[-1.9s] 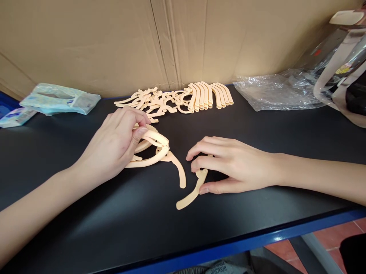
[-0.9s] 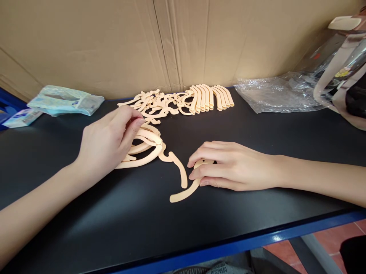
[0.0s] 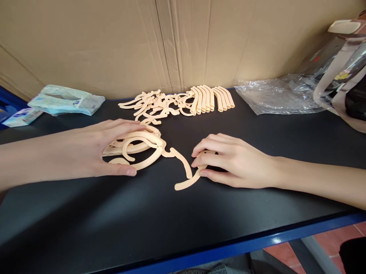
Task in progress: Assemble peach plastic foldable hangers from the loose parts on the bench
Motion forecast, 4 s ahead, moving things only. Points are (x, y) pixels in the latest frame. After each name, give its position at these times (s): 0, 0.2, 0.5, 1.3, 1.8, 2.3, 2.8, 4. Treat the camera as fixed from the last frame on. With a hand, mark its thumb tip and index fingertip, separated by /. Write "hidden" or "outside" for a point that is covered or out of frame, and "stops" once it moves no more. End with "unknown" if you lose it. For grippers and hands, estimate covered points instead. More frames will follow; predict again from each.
stack of folded peach hangers: (139, 148) (137, 146) (136, 143) (135, 139) (132, 140) (129, 142) stops
left hand: (138, 166)/(152, 129) (138, 161)/(149, 130) (135, 158)/(145, 128) (132, 151)/(141, 125) (132, 153)/(139, 126) (115, 152)/(138, 126) (120, 153)/(130, 121) (115, 152)/(122, 117)
right hand: (200, 172)/(196, 169) (200, 172)/(196, 168) (200, 172)/(196, 169) (212, 136)/(206, 135) (200, 183)/(197, 175) (210, 113)/(205, 111) (183, 113)/(187, 116) (182, 62)/(185, 79)

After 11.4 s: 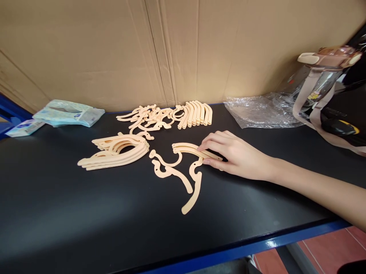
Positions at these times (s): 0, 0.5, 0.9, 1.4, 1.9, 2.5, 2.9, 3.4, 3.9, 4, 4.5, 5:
flat notched peach hanger extension: (178, 174) (178, 174) (178, 174) (178, 174) (178, 174) (178, 174) (178, 174) (178, 174) (178, 174) (178, 174) (178, 174) (180, 194)
peach hanger hook: (170, 164) (170, 164) (170, 164) (170, 164) (170, 164) (170, 164) (170, 164) (170, 164) (170, 164) (170, 164) (175, 165) (186, 172)
curved grooved peach hanger arm: (196, 151) (195, 151) (197, 152) (199, 151) (202, 151) (210, 141) (212, 142) (210, 150) (208, 150) (208, 149) (212, 151) (223, 169)
right hand: (203, 160)/(198, 155) (203, 161)/(198, 156) (203, 163)/(198, 155) (203, 161)/(205, 155) (211, 151)/(214, 155) (213, 144)/(211, 143) (214, 143)/(214, 148) (213, 153)/(206, 147) (210, 153)/(204, 148) (211, 152)/(206, 149) (209, 155)/(209, 155) (205, 161)/(208, 158)

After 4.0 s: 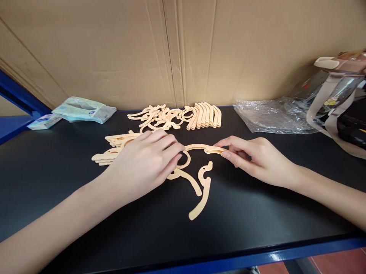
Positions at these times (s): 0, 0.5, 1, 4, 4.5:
flat notched peach hanger extension: (188, 177) (188, 177) (190, 195) stops
peach hanger hook: (185, 165) (184, 165) (196, 172) (194, 154) (199, 158)
curved grooved peach hanger arm: (220, 151) (223, 154) (234, 172) (230, 172) (230, 172)
left hand: (177, 154)/(178, 152) (178, 156)/(181, 156) (189, 170)/(184, 179) (187, 167)/(191, 168) (191, 171)/(194, 172)
right hand: (223, 154)/(216, 151) (220, 157)/(219, 157) (215, 162)/(217, 160) (206, 272)/(205, 260) unknown

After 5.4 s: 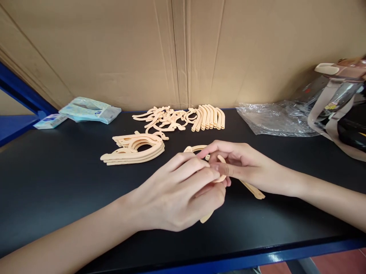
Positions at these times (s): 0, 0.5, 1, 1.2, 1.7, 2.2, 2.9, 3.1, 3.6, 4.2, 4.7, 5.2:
peach hanger hook: (221, 174) (227, 139) (220, 160) (220, 160) (220, 160) (220, 160) (220, 160) (220, 160) (215, 166) (215, 161) (227, 147) (214, 158)
curved grooved peach hanger arm: (247, 185) (236, 173) (233, 174) (233, 165) (218, 146) (204, 153) (207, 162) (207, 163) (197, 174) (191, 161) (195, 144) (201, 162)
curved grooved peach hanger arm: (198, 148) (198, 148) (198, 148) (214, 147) (228, 148) (211, 143) (212, 146) (209, 143) (212, 142) stops
left hand: (211, 188)/(217, 190) (205, 168)/(217, 162) (204, 170)/(211, 169) (204, 172)/(213, 165) (198, 158)/(206, 147) (193, 162)/(200, 157) (190, 162)/(193, 159) (190, 163)/(198, 154) (189, 161)/(193, 162) (195, 155)/(190, 152) (182, 154)/(192, 145) (185, 162)/(196, 162)
right hand: (208, 163)/(197, 161) (223, 133)/(225, 122) (217, 142)/(216, 139) (219, 135)/(218, 147) (218, 138)/(222, 151) (213, 157)/(213, 158) (224, 152)/(222, 148) (221, 154)/(218, 150) (214, 165)/(210, 163) (219, 163)/(218, 167) (225, 146)/(215, 147) (214, 165)/(205, 158)

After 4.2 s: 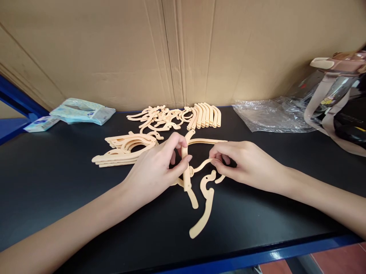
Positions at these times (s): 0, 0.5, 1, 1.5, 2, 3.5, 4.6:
flat notched peach hanger extension: (209, 203) (209, 203) (209, 203) (209, 203) (209, 203) (203, 193) (207, 188)
peach hanger hook: (208, 161) (219, 146) (207, 157) hidden hidden hidden hidden
curved grooved peach hanger arm: (185, 161) (188, 144) (195, 162) (193, 160) (193, 161) (192, 158) (195, 159)
left hand: (189, 155)/(184, 152) (175, 154)/(185, 145) (179, 163)/(191, 162) (189, 161)/(190, 161) (196, 163)/(190, 163) (190, 160)/(192, 156) (194, 163)/(188, 166)
right hand: (214, 162)/(214, 166) (219, 144)/(210, 146) (209, 164)/(199, 157) (205, 178)/(196, 172) (205, 181)/(200, 179) (207, 171)/(206, 169) (212, 154)/(206, 158)

